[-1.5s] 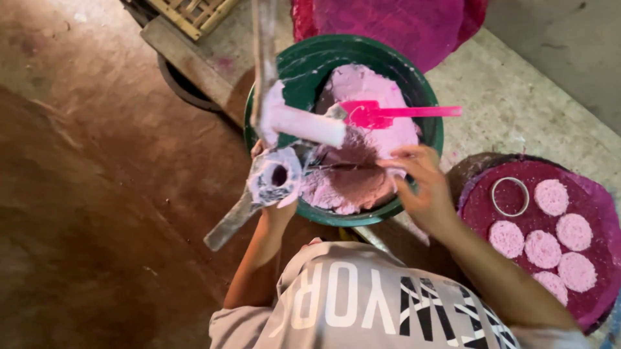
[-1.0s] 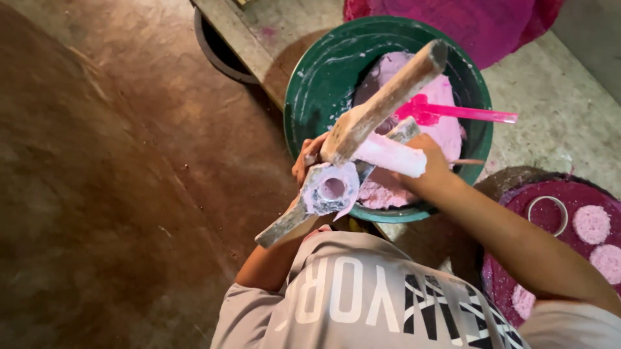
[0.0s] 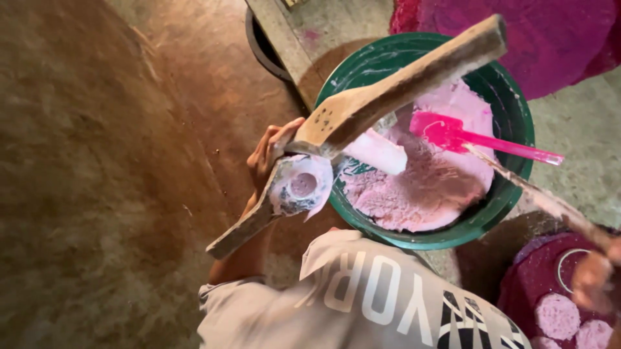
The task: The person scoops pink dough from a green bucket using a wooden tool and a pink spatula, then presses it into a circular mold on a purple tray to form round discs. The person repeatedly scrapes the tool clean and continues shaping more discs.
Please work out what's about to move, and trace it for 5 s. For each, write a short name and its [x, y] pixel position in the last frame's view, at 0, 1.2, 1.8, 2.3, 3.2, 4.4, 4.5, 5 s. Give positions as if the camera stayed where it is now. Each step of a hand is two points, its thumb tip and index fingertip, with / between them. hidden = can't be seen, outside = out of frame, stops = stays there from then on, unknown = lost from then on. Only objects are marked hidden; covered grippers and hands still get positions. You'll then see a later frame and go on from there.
wooden dough press with brass barrel: [315, 157] [364, 160] [368, 155] [367, 151] [367, 150] [361, 124] [358, 120] [345, 117]
flat wooden stick: [548, 202] [450, 247] [454, 261] [415, 260] [417, 262] [562, 230] [553, 215] outside
left hand: [310, 141]/[294, 115] [369, 155]/[366, 134] [372, 148]/[372, 119] [371, 141]/[370, 122] [371, 142]/[373, 123] [361, 150]/[357, 126] [364, 158]/[363, 139] [354, 157]/[353, 133]
right hand: [542, 257]/[539, 235] [422, 228]/[428, 220] [435, 267]/[437, 237] [397, 247]/[413, 239] [395, 251]/[414, 242] outside [611, 236]/[614, 224] outside

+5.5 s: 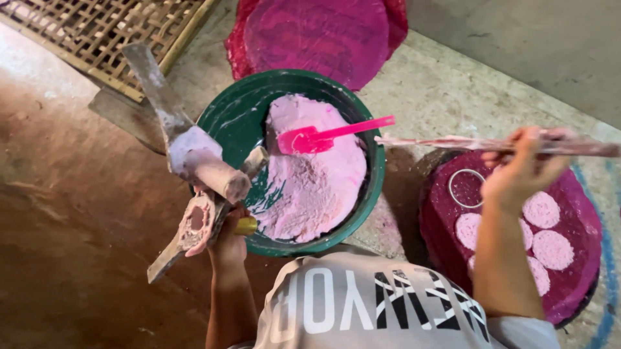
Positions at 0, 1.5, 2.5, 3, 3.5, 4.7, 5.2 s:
wooden dough press with brass barrel: [207, 189] [218, 196] [227, 207] [232, 210] [230, 209] [222, 203] [223, 205]
flat wooden stick: [500, 145] [374, 185] [364, 229] stops
pink spatula: [333, 134] [333, 134] [258, 111] [256, 124] [291, 118] [352, 152] [269, 114]
left hand: [235, 215]/[223, 195] [242, 210]/[228, 191] [249, 216]/[235, 199] [248, 217]/[235, 201] [247, 216]/[234, 200] [245, 213]/[234, 198] [239, 214]/[228, 198]
right hand: [533, 131]/[545, 137] [389, 190]/[387, 180] [260, 128]/[269, 126] [266, 140]/[273, 136] [296, 154]/[300, 154] [328, 157]/[304, 151] [274, 139]/[281, 135]

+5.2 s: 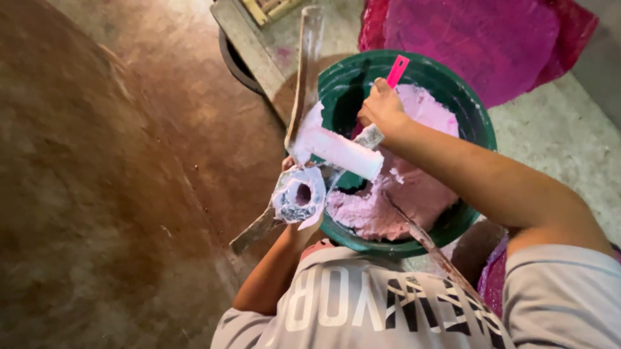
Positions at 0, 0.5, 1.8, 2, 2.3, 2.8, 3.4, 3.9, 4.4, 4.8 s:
wooden dough press with brass barrel: [304, 167] [306, 166] [296, 164] [299, 162] [299, 164] [288, 155] [282, 153] [276, 146] [281, 154] [280, 149]
pink spatula: [380, 97] [374, 104] [363, 133] [369, 119] [359, 145] [356, 115] [364, 152] [355, 159] [358, 158] [410, 129]
left hand: [314, 182]/[313, 163] [315, 182]/[315, 164] [312, 180]/[313, 163] [313, 181]/[314, 164] [311, 181]/[313, 164] [306, 177]/[308, 160] stops
right hand: [373, 123]/[379, 123] [360, 128]/[366, 130] [315, 151]/[310, 137] [321, 140]/[320, 124] [316, 128]/[306, 121] [345, 141]/[346, 131] [356, 179]/[361, 182] [363, 191]/[365, 188] [359, 172]/[366, 173] [391, 156]/[388, 157]

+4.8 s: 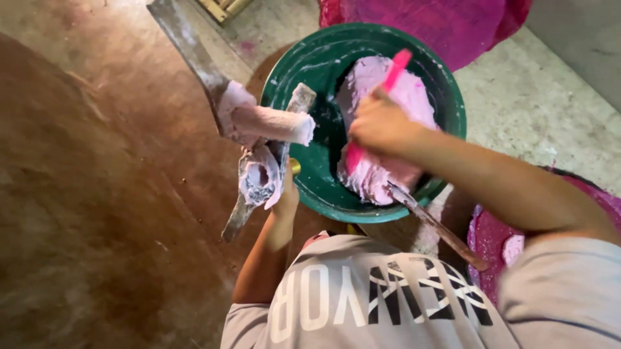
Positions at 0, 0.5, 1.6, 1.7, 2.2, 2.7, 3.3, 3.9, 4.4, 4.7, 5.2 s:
wooden dough press with brass barrel: [257, 145] [266, 141] [272, 145] [275, 145] [284, 147] [280, 145] [277, 132] [384, 146] [418, 144] [436, 156] [427, 147]
flat wooden stick: [437, 226] [437, 226] [428, 181] [416, 167] [450, 167] [401, 162] [397, 198] [484, 184] [534, 226] [513, 222] [581, 220]
pink spatula: [376, 109] [435, 115] stops
left hand: [285, 171]/[288, 154] [294, 164]/[292, 154] [300, 164]/[298, 155] [301, 165]/[298, 156] [307, 168]/[303, 155] [304, 168]/[300, 156] [305, 165]/[299, 152] [403, 167]/[397, 121] [423, 174]/[424, 148] [434, 178]/[447, 141] [430, 167]/[433, 149]
right hand: [360, 136]/[358, 138] [425, 181]/[435, 157] [448, 191]/[452, 189] [429, 178]/[434, 174] [459, 168]/[463, 169] [394, 171]/[395, 160] [404, 210]/[403, 210] [541, 212]/[515, 192] [560, 255]/[539, 225] [518, 224]/[516, 209] [590, 239]/[576, 213]

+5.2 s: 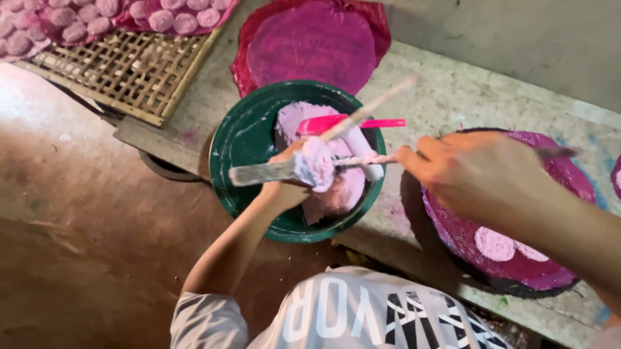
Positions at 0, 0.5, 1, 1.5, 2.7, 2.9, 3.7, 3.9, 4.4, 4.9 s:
wooden dough press with brass barrel: [315, 153] [306, 156] [295, 157] [304, 161] [282, 116] [289, 127] [261, 134] [378, 192] [445, 284] [521, 223]
flat wooden stick: [446, 157] [442, 161] [405, 142] [387, 173] [362, 175] [378, 170] [384, 183] [374, 182] [349, 178] [349, 178]
left hand: [325, 167]/[321, 152] [317, 174]/[305, 145] [300, 166]/[287, 140] [312, 177]/[301, 143] [293, 127]/[277, 102] [304, 142]/[291, 112] [283, 171]/[278, 150] [347, 231]/[366, 214] [434, 299]/[449, 274] [470, 232]/[493, 206]
right hand: [424, 171]/[408, 157] [424, 180]/[409, 167] [441, 170]/[409, 150] [360, 183]/[347, 167] [375, 190]/[362, 171] [390, 175]/[374, 163] [403, 187]/[398, 159] [474, 175]/[470, 104] [485, 306]/[503, 279] [555, 310]/[518, 256]

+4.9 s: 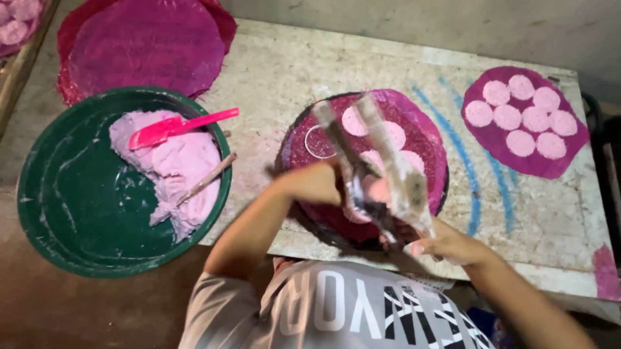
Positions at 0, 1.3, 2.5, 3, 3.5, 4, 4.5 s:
wooden dough press with brass barrel: [380, 179] [475, 182] [360, 148] [347, 137] [356, 137] [376, 137] [472, 172]
metal ring mold: [321, 142] [348, 165] [348, 173] [348, 173] [348, 173] [348, 173] [348, 167]
left hand: [344, 201]/[359, 170] [350, 191]/[335, 141] [303, 112]/[312, 111] [293, 96]/[303, 100] [303, 95]/[317, 99] [323, 124]/[329, 110] [351, 195]/[335, 146]
right hand: [414, 249]/[387, 209] [452, 232]/[437, 205] [394, 157]/[410, 192] [378, 154]/[383, 179] [391, 149]/[399, 179] [411, 166]/[395, 163] [485, 216]/[452, 190]

